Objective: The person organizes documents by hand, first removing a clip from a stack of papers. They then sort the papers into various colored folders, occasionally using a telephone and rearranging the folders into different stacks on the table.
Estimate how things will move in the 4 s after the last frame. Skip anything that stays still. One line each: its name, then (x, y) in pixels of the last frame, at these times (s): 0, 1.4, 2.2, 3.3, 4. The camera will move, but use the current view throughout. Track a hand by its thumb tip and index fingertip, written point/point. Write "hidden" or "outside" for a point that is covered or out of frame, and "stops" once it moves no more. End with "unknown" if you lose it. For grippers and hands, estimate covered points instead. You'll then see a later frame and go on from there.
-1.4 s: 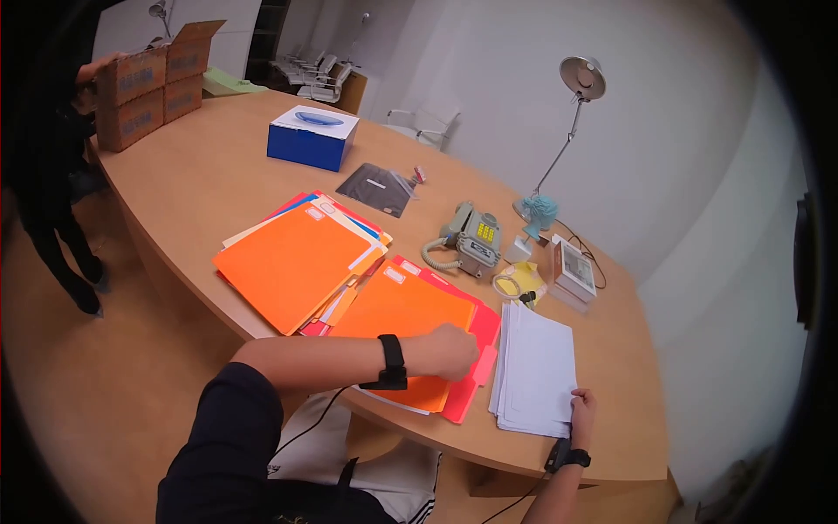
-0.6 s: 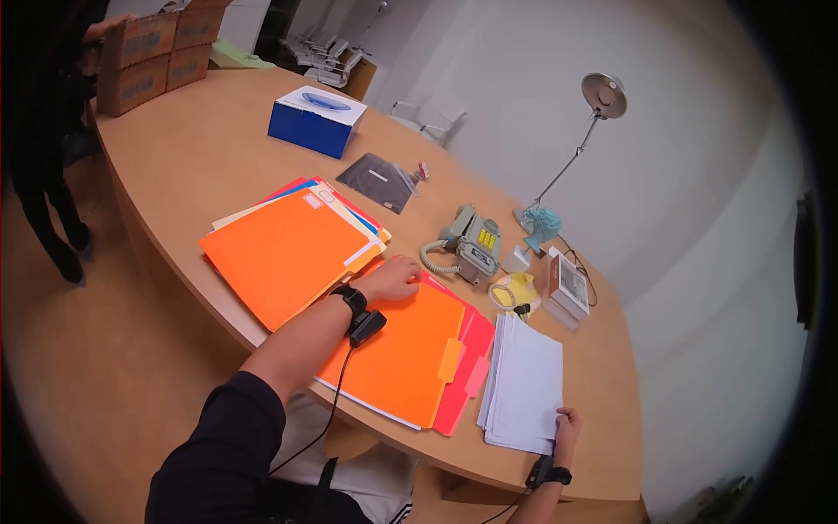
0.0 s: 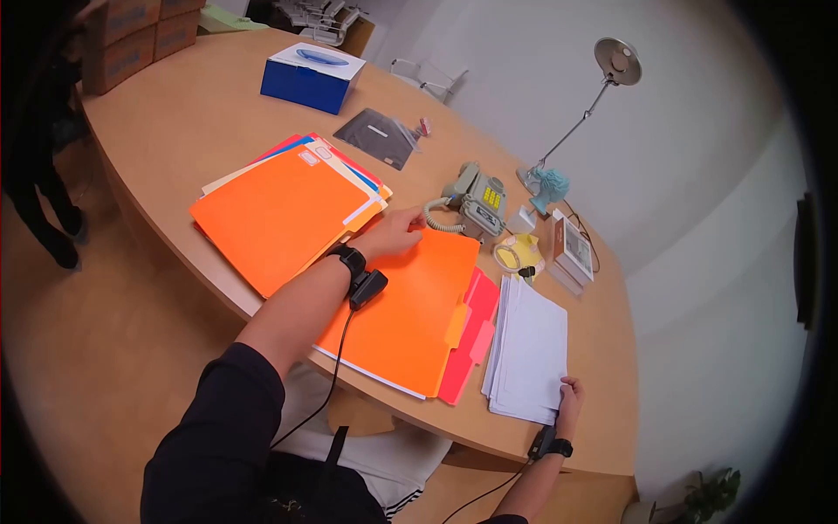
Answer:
orange folder with a white label: (399, 312) (385, 303) (397, 298) (410, 321) (409, 319)
white paper sheets: (382, 380) (382, 380) (449, 298) (533, 350) (532, 348)
left hand: (417, 232)/(420, 226) (387, 187)/(395, 191) (391, 192)/(399, 199) (413, 234)/(415, 234) (412, 232)/(414, 233)
right hand: (563, 387)/(561, 383) (466, 369)/(462, 334) (436, 356)/(435, 360) (561, 402)/(575, 389) (545, 383)/(564, 373)

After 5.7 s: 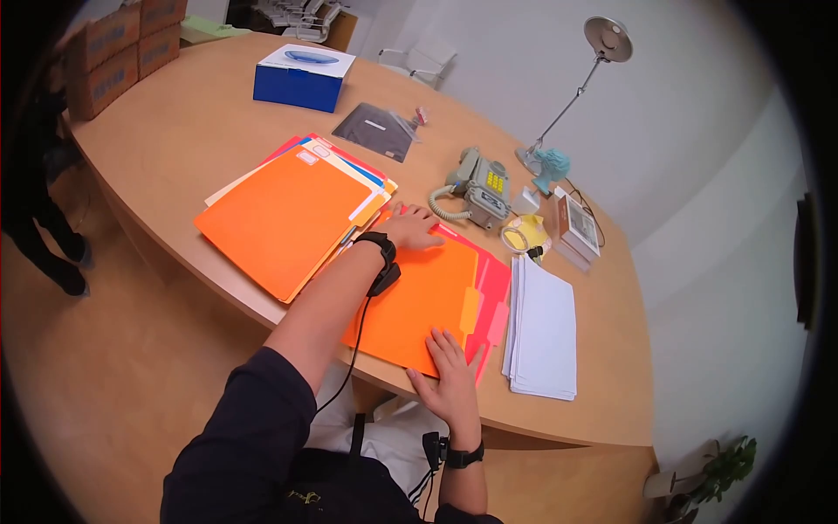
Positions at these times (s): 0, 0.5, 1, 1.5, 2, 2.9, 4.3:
orange folder with a white label: (416, 299) (447, 293) (455, 291) (481, 296) (525, 287) stops
orange folder with a white label: (285, 221) (285, 221) (285, 221) (285, 221) (299, 208) (362, 250) (409, 306)
white paper sheets: (363, 206) (363, 206) (363, 206) (363, 206) (385, 208) (443, 215) (484, 275)
left hand: (440, 243)/(434, 220) (407, 238)/(409, 210) (408, 250)/(403, 222) (432, 266)/(415, 229) (372, 241)/(367, 202) (412, 261)/(413, 253) (446, 247)/(449, 241)
right hand: (412, 372)/(431, 340) (421, 364)/(445, 341) (424, 363)/(451, 344) (443, 369)/(461, 346) (447, 367)/(466, 344) (449, 367)/(467, 344) (452, 371)/(467, 337)

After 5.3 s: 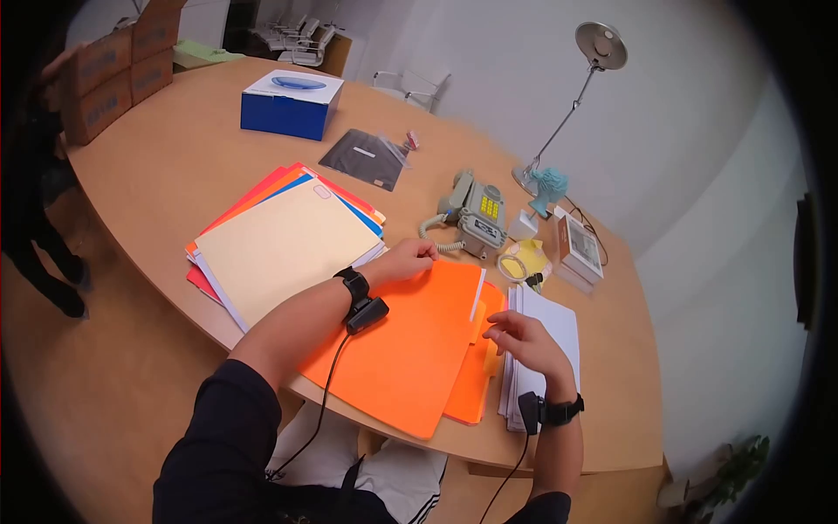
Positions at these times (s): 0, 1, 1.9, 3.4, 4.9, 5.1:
orange folder with a white label: (399, 343) (400, 343) (396, 339) (404, 351) (407, 358) (407, 359)
white paper sheets: (478, 295) (480, 292) (473, 343) (483, 371) (564, 351) (558, 354)
right hand: (491, 338)/(489, 325) (478, 300)/(483, 313) (498, 294)/(498, 307) (514, 387)/(525, 373) (598, 384)/(594, 384) (593, 384)/(590, 386)

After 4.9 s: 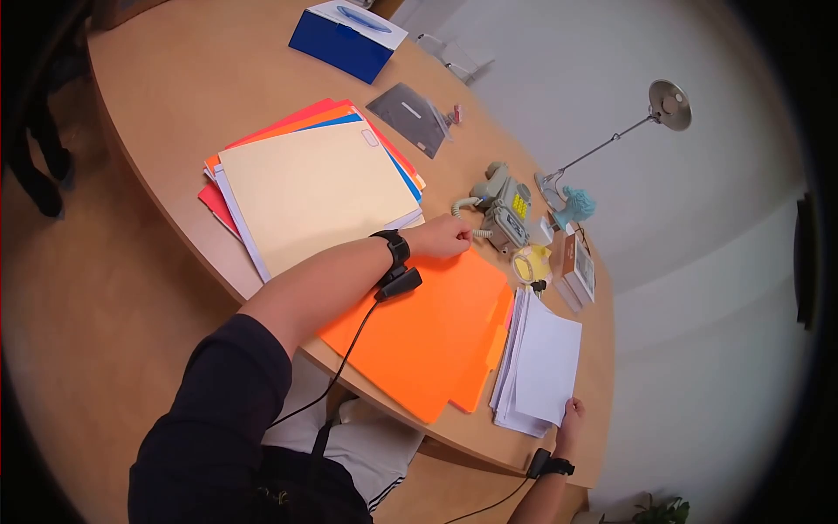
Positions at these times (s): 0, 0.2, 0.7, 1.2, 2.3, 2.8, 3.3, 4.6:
orange folder with a white label: (416, 334) (417, 335) (416, 335) (412, 332) (415, 308) (441, 301) stops
cream manila folder: (318, 193) (318, 193) (318, 193) (318, 193) (318, 193) (319, 197) (321, 202) (295, 159)
white paper sheets: (547, 360) (540, 361) (534, 363) (627, 417) stops
left hand: (464, 245)/(463, 246) (465, 243)/(464, 245) (465, 244)/(463, 245) (463, 245)/(464, 246) (428, 291)/(439, 260) unknown
right hand: (570, 399)/(565, 398) (565, 397)/(562, 398) (550, 396)/(560, 393) (463, 419)/(477, 392) (436, 421)/(440, 401) unknown

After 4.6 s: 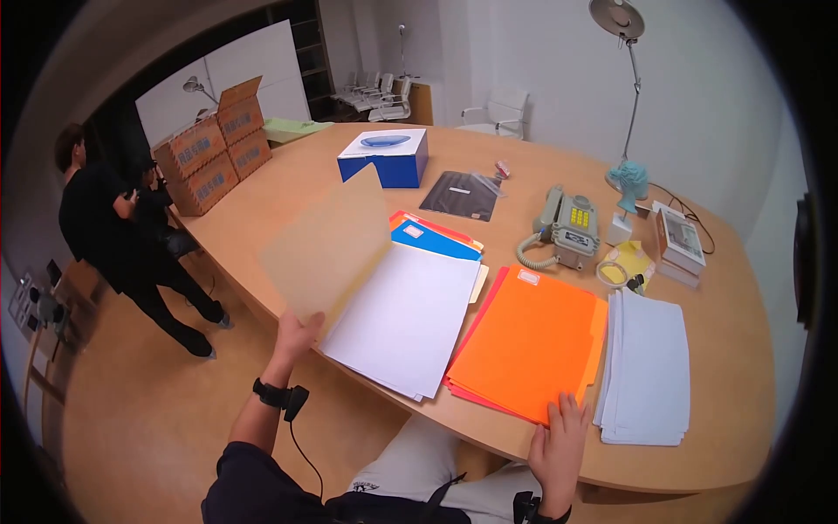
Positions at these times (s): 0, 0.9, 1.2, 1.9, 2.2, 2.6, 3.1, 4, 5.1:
cream manila folder: (360, 269) (332, 263) (331, 253) (460, 261) (480, 280) (451, 278) (497, 330) (564, 296) (564, 296)
blue folder: (432, 241) (432, 241) (432, 241) (432, 241) (432, 241) (432, 241) (432, 241) (381, 279) (506, 342)
bundle of white papers: (403, 318) (388, 312) (391, 254) (516, 312) (556, 331) (560, 349) (674, 355) (657, 370) (652, 353)
left hand: (319, 315)/(316, 301) (303, 314)/(313, 314) (310, 297)/(326, 299) (432, 300)/(446, 313) (451, 341)/(463, 348) (405, 330)/(422, 329) (418, 338)/(430, 314) (375, 361)/(372, 312) (530, 447)/(531, 431)
right hand: (543, 431)/(553, 410) (541, 431)/(554, 404) (542, 434)/(552, 413) (562, 426)/(587, 394) (583, 412)/(605, 388) (596, 432)/(592, 426) (717, 411)/(711, 408) (702, 416)/(701, 420) (584, 434)/(591, 402)

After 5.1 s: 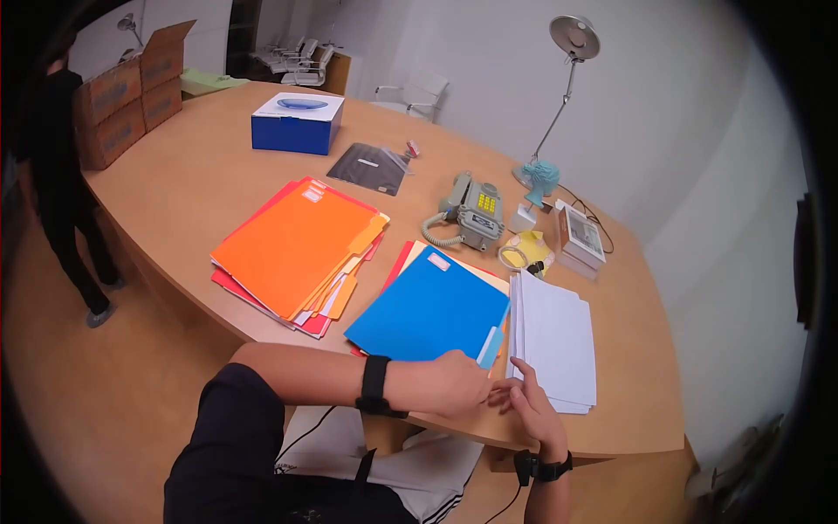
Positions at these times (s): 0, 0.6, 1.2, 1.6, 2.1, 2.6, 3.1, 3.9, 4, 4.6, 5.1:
blue folder: (429, 312) (437, 327) (433, 322) (439, 318) (441, 315) (414, 316) (397, 306) (404, 300) hidden hidden hidden
white paper sheets: hidden hidden hidden hidden hidden (445, 342) (452, 332) (447, 332) (448, 333) (459, 321) (567, 333)
left hand: (467, 404)/(464, 390) (444, 308)/(449, 276) (444, 282)/(445, 269) (442, 274)/(444, 264) (436, 260)/(440, 255) (416, 235)/(423, 236) (392, 216)/(396, 232) (394, 212)/(394, 233) unknown
right hand: (512, 390)/(511, 364) (513, 331)/(512, 326) (508, 299)/(504, 302) (509, 302)/(504, 302) (509, 302)/(503, 303) (510, 303)/(504, 301) (514, 302)/(508, 294) (501, 309)/(497, 303) (497, 314)/(495, 307) (503, 304)/(508, 317) (603, 321)/(601, 327)

